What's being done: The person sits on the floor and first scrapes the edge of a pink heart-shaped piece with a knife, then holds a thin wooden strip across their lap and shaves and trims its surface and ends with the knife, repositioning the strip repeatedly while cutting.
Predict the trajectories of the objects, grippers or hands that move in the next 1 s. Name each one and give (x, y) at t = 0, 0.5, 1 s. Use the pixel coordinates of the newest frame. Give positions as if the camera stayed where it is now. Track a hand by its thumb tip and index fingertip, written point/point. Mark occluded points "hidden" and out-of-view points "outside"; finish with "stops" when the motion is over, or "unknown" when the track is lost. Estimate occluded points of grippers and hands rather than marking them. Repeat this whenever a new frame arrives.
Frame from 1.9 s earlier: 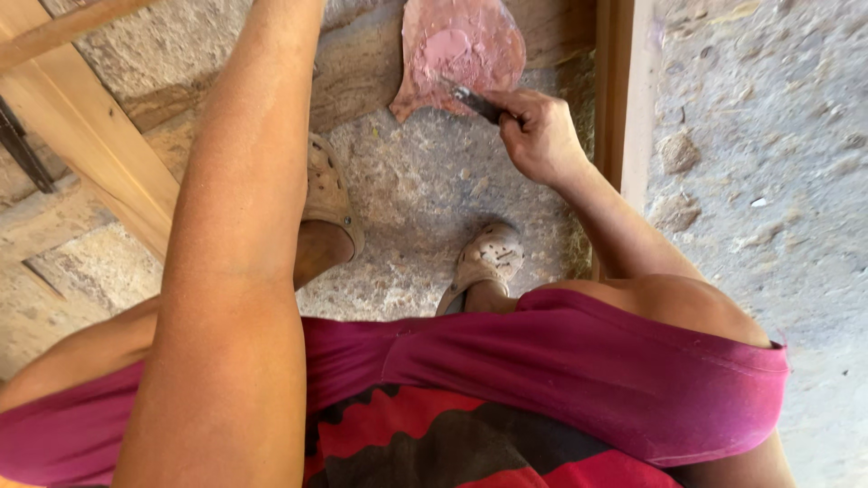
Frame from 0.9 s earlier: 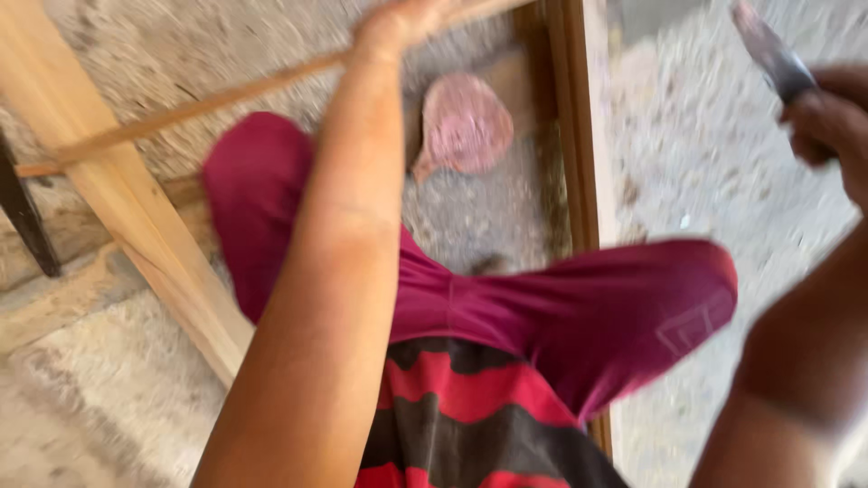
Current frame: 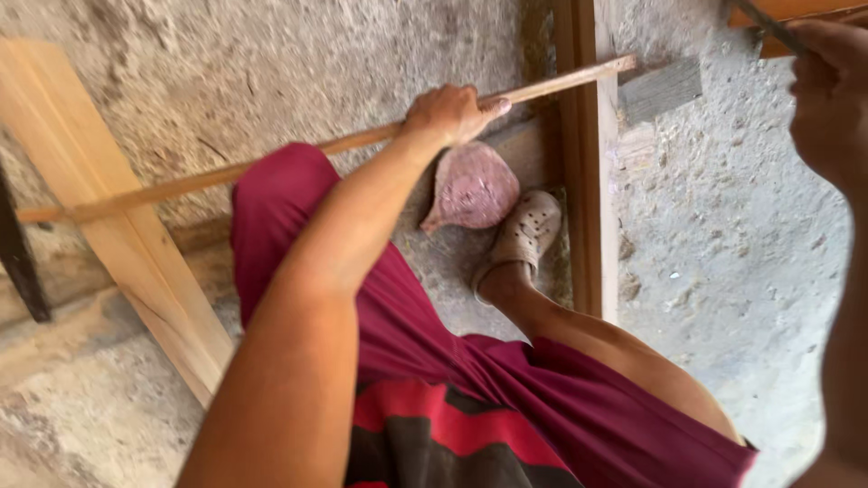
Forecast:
long thin wooden strip: (355, 140) (364, 148) (363, 159)
left hand: (507, 106)/(466, 125) (424, 129)/(418, 122) (415, 134)/(419, 117)

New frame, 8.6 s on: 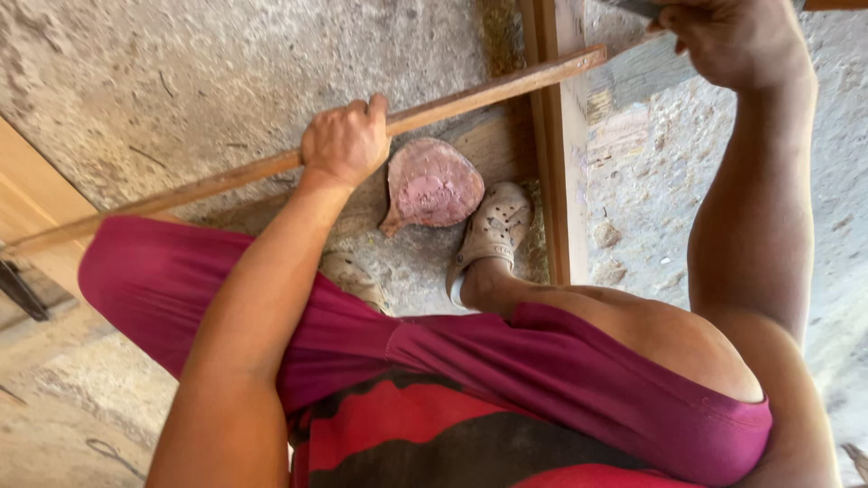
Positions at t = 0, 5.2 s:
long thin wooden strip: (309, 155) (337, 145)
left hand: (379, 114)/(372, 108) (359, 124)/(353, 125)

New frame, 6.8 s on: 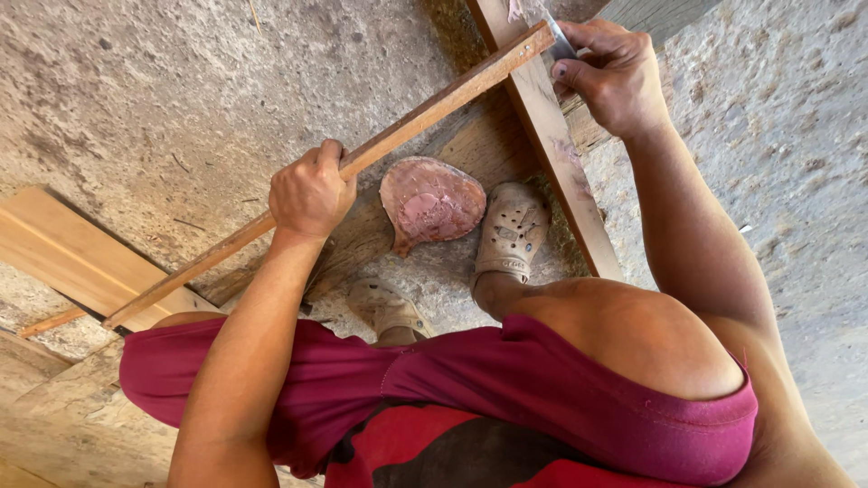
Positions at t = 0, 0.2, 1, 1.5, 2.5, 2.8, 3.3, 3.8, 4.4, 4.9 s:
metal putty knife: (557, 39) (545, 25) (553, 30) (557, 17) outside (580, 7) (580, 26) (570, 53) (566, 42) (540, 28)
right hand: (556, 63)/(549, 28) (556, 56)/(547, 29) (562, 60)/(561, 25) (566, 40)/(566, 13) (616, 6)/(599, 8) outside/(626, 9) (612, 23)/(589, 22) (583, 57)/(573, 47) (573, 59)/(567, 33) (557, 64)/(556, 32)

